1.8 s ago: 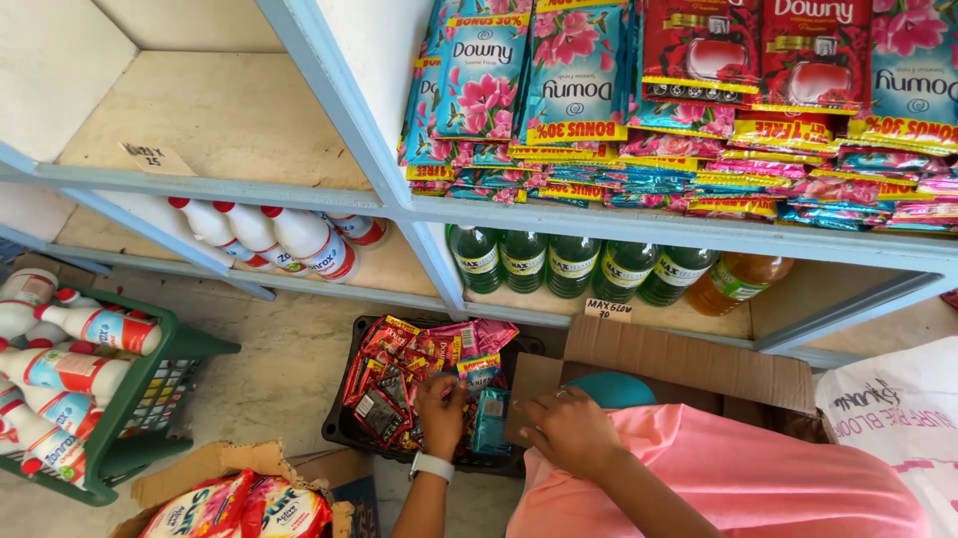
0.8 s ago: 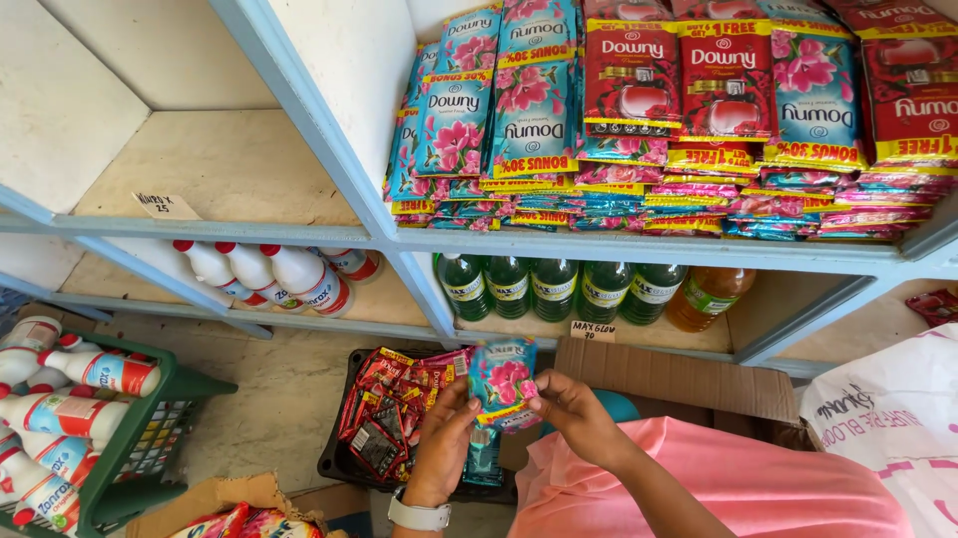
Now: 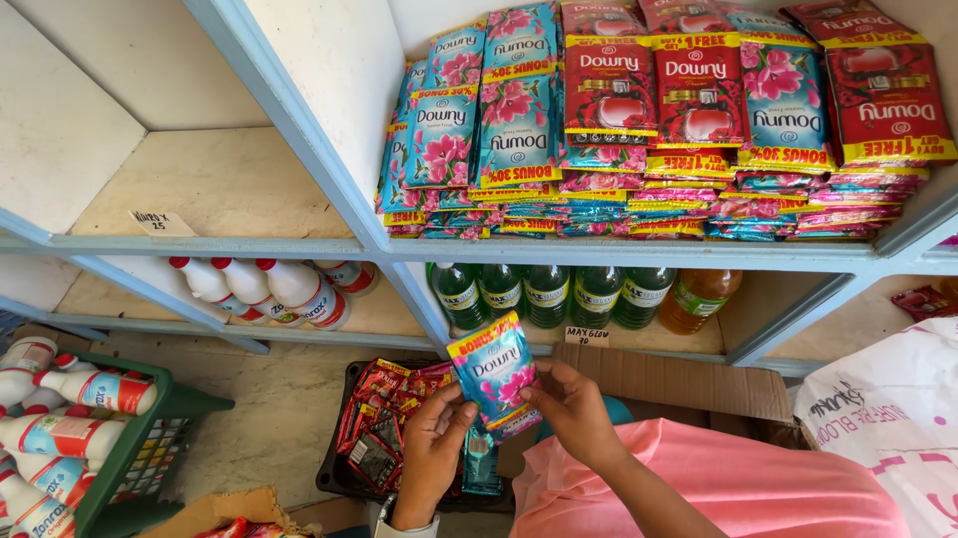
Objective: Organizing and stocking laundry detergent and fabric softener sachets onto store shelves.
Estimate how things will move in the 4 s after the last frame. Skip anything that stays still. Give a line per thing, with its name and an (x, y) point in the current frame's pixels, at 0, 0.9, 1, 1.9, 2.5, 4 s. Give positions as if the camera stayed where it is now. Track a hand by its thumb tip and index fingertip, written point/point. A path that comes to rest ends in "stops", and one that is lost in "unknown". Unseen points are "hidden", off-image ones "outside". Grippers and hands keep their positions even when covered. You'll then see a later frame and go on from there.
blue floral Downy sachet strip: (495, 375) (514, 249) (501, 139) (458, 100) (459, 105) (450, 126)
left hand: (473, 410)/(473, 385) (477, 320)/(466, 277) (466, 230)/(448, 176) (453, 84)/(441, 55) (475, 91)/(455, 49) (487, 478)/(489, 468)
right hand: (524, 392)/(523, 371) (542, 308)/(558, 242) (536, 263)/(571, 170) (540, 282)/(540, 240) (535, 324)/(535, 285) (523, 441)/(519, 422)

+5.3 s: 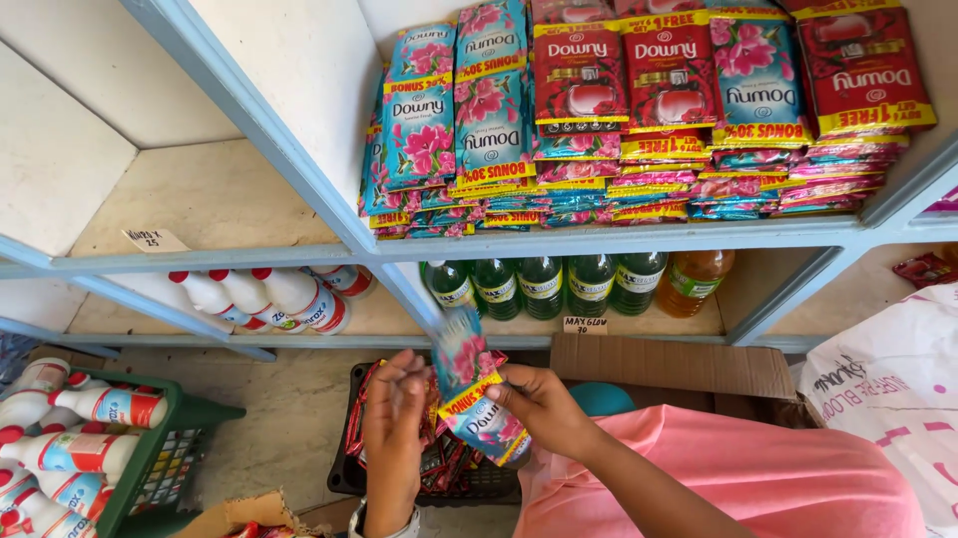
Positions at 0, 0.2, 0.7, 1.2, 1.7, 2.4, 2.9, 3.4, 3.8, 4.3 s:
blue floral Downy sachet strip: (473, 392) (482, 403) (498, 383) (511, 333) (499, 88) (505, 93) (507, 101) (499, 88) stops
left hand: (407, 383)/(406, 360) (457, 410)/(454, 380) (470, 380)/(476, 369) (502, 359)/(502, 328) (483, 46)/(474, 10) (530, 2)/outside outside (514, 128)/(513, 86) (444, 396)/(443, 385) (450, 474)/(450, 457)
right hand: (488, 392)/(480, 398) (491, 384)/(482, 389) (511, 363)/(517, 358) (579, 291)/(569, 278) (533, 197)/(544, 134) (520, 199)/(525, 141) (541, 209)/(542, 153) (549, 263)/(531, 222) (519, 430)/(510, 411) (521, 425)/(514, 409)

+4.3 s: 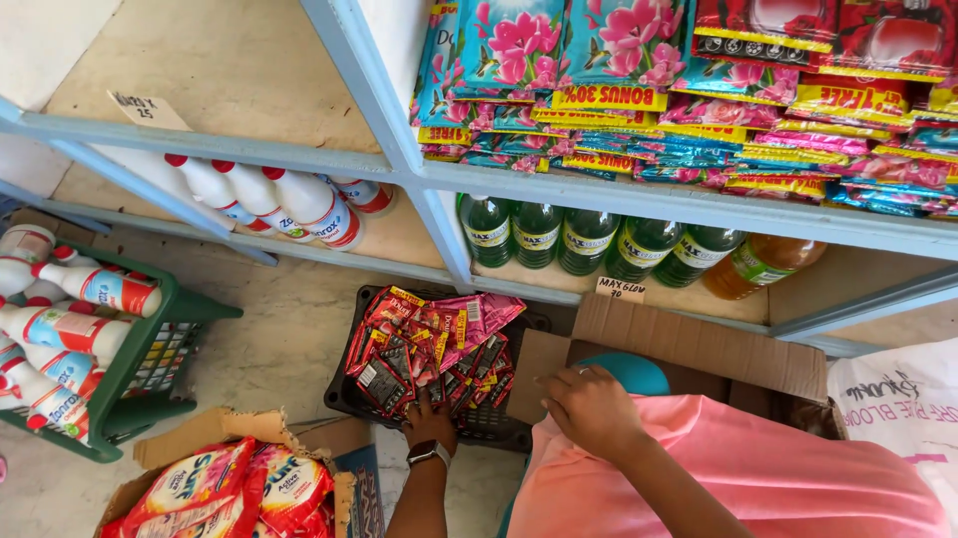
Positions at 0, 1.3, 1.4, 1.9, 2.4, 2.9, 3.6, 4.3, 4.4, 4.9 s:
red Downy sachet strip: hidden (657, 410) (663, 415) (749, 419) (778, 441) outside outside hidden hidden hidden
left hand: (447, 420)/(449, 402) (613, 515)/(622, 499) (619, 513)/(622, 497) (553, 364)/(577, 357) (655, 368)/(653, 299) outside outside outside outside (495, 429)/(495, 415)
right hand: (548, 403)/(541, 383) (659, 345)/(592, 320) (664, 347)/(597, 318) (700, 380)/(705, 344) (704, 443)/(762, 376) outside outside outside outside (538, 485)/(532, 449)

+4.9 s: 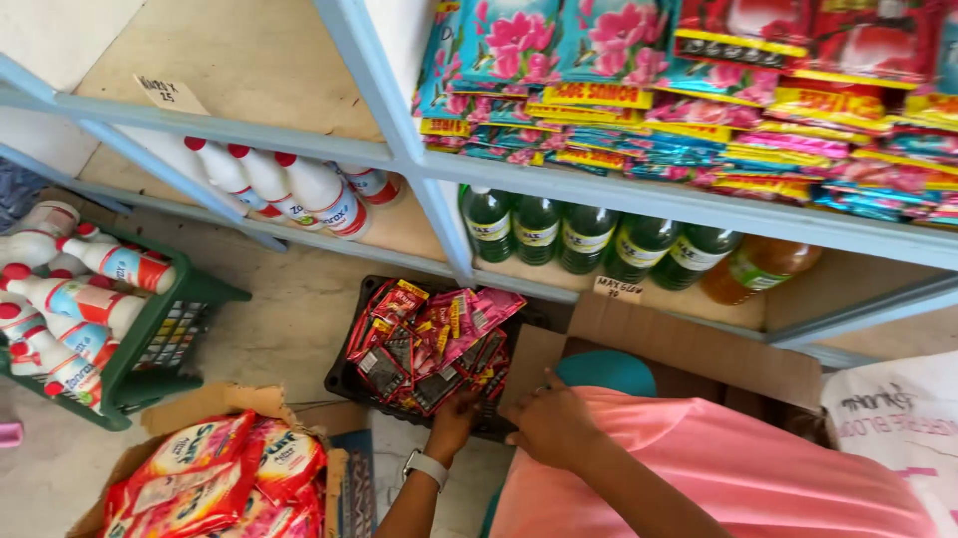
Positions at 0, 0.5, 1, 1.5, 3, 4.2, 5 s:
red Downy sachet strip: hidden hidden (476, 405) (489, 378) (848, 203) outside outside
left hand: (479, 404)/(480, 392) (458, 415)/(459, 394) (469, 391)/(477, 379) (470, 377)/(478, 348) (847, 222)/(881, 121) outside outside
right hand: (511, 445)/(508, 413) (516, 417)/(507, 400) (519, 419)/(511, 403) (511, 416)/(518, 348) (772, 353)/(765, 301) outside outside

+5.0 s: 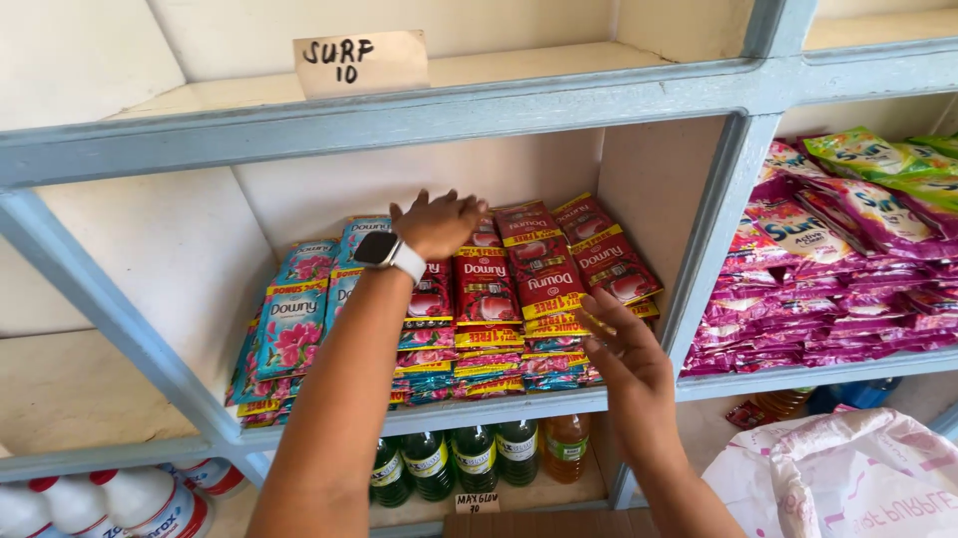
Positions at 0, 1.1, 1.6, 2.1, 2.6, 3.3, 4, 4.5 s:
red Downy sachet strip: (606, 254) (591, 243) (595, 229) (604, 265) stops
left hand: (482, 204)/(476, 197) (541, 259)/(543, 232) (562, 232)/(554, 208) (508, 215)/(509, 194) (397, 495)/(408, 450) outside outside outside
right hand: (597, 340)/(599, 297) (574, 243)/(569, 228) (578, 238)/(579, 218) (571, 238)/(583, 222) (467, 429)/(448, 372) outside outside outside

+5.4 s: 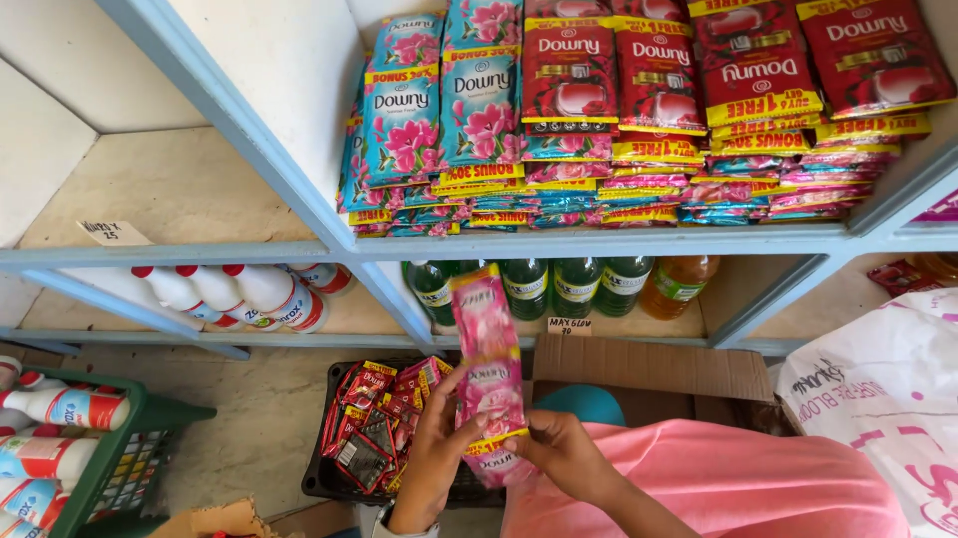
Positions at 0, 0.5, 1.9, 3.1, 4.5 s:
pink Downy sachet strip: (488, 377) (530, 406) (527, 312) (429, 97) (433, 103)
left hand: (484, 418)/(470, 367) (501, 414)/(494, 399) (509, 334)/(510, 303) (436, 32)/(412, 2) (479, 448)/(472, 428)
right hand: (508, 443)/(497, 429) (545, 405)/(547, 391) (583, 348)/(544, 312) (495, 329)/(483, 295) (524, 410)/(529, 397)

